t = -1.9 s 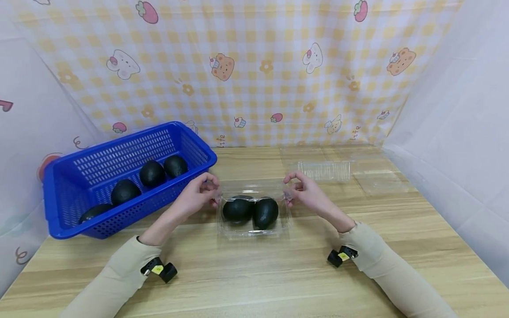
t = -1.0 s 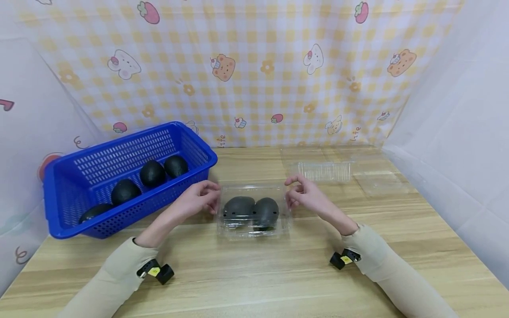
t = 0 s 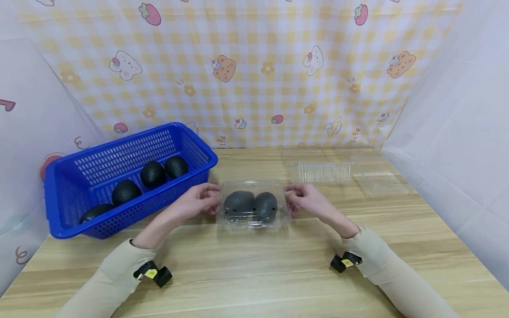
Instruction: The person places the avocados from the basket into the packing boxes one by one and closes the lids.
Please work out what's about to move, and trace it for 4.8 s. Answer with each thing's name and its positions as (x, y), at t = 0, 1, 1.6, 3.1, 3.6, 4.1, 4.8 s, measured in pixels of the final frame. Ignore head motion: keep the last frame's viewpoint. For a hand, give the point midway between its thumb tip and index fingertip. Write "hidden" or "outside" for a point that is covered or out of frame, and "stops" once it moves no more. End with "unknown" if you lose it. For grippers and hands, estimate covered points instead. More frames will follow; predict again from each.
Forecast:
clear plastic clamshell box: (253, 206) (252, 198) (252, 198) (252, 197) (252, 197) (251, 195) (249, 186)
dark green avocado: (239, 204) (237, 197) (237, 197) (237, 197) (237, 197) (237, 194) (237, 185)
left hand: (217, 194) (215, 198) (217, 203) (220, 220) (220, 221) (220, 217) (220, 203)
right hand: (282, 194) (283, 196) (281, 199) (281, 214) (281, 214) (279, 212) (274, 201)

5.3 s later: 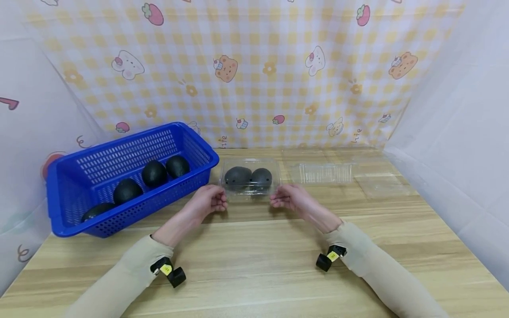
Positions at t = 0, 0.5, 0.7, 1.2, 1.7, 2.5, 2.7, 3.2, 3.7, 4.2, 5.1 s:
clear plastic clamshell box: (250, 178) (249, 174) (249, 172) (248, 166) (248, 161) (248, 157) stops
dark green avocado: (238, 178) (238, 173) (238, 171) (238, 165) (239, 161) (238, 157) stops
left hand: (221, 194) (222, 187) (223, 185) (224, 178) (226, 174) (225, 167) (225, 166) (227, 167) (241, 172) (249, 171) (265, 173)
right hand: (273, 193) (272, 186) (271, 183) (269, 176) (270, 170) (270, 163) (269, 163) (262, 167) (258, 169) (262, 163) (294, 146)

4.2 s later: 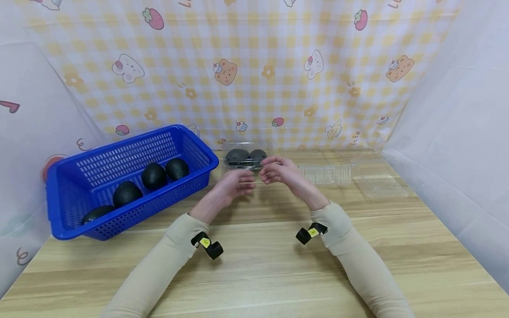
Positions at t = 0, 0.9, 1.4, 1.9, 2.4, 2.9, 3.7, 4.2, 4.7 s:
clear plastic clamshell box: (322, 170) (322, 170) (322, 170) (322, 170) (320, 170) (319, 172) (314, 176) (313, 180) (312, 182)
left hand: (248, 174) (265, 175) (275, 174) (283, 174) (287, 171) (292, 175) (285, 185) (284, 189) (282, 191)
right hand: (261, 165) (293, 148) (317, 143) (335, 147) (340, 156) (339, 169) (337, 183) (337, 186) (337, 190)

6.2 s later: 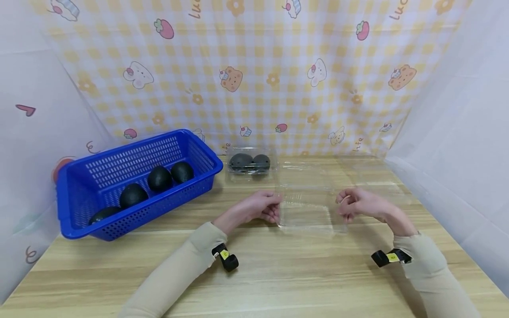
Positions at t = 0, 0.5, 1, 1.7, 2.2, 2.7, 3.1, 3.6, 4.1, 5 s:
clear plastic clamshell box: (309, 197) (305, 208) (302, 216) (291, 220) (282, 216) (270, 214) (262, 216) (257, 215) stops
left hand: (278, 205) (274, 213) (270, 228) (257, 236) (250, 227) (239, 230) (230, 232) (224, 231) (219, 223) (189, 194)
right hand: (336, 209) (334, 210) (334, 220) (322, 225) (314, 220) (302, 219) (294, 219) (289, 218) stops

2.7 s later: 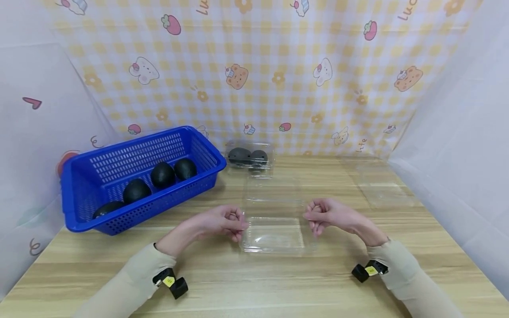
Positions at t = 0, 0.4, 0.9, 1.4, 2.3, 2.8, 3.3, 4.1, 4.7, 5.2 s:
clear plastic clamshell box: (273, 213) (265, 214) (260, 214) stops
left hand: (242, 228) (233, 230) (228, 229) (222, 220) (193, 191) (160, 179) (136, 183) (121, 193) (118, 206) unknown
right hand: (305, 218) (297, 219) (292, 217) stops

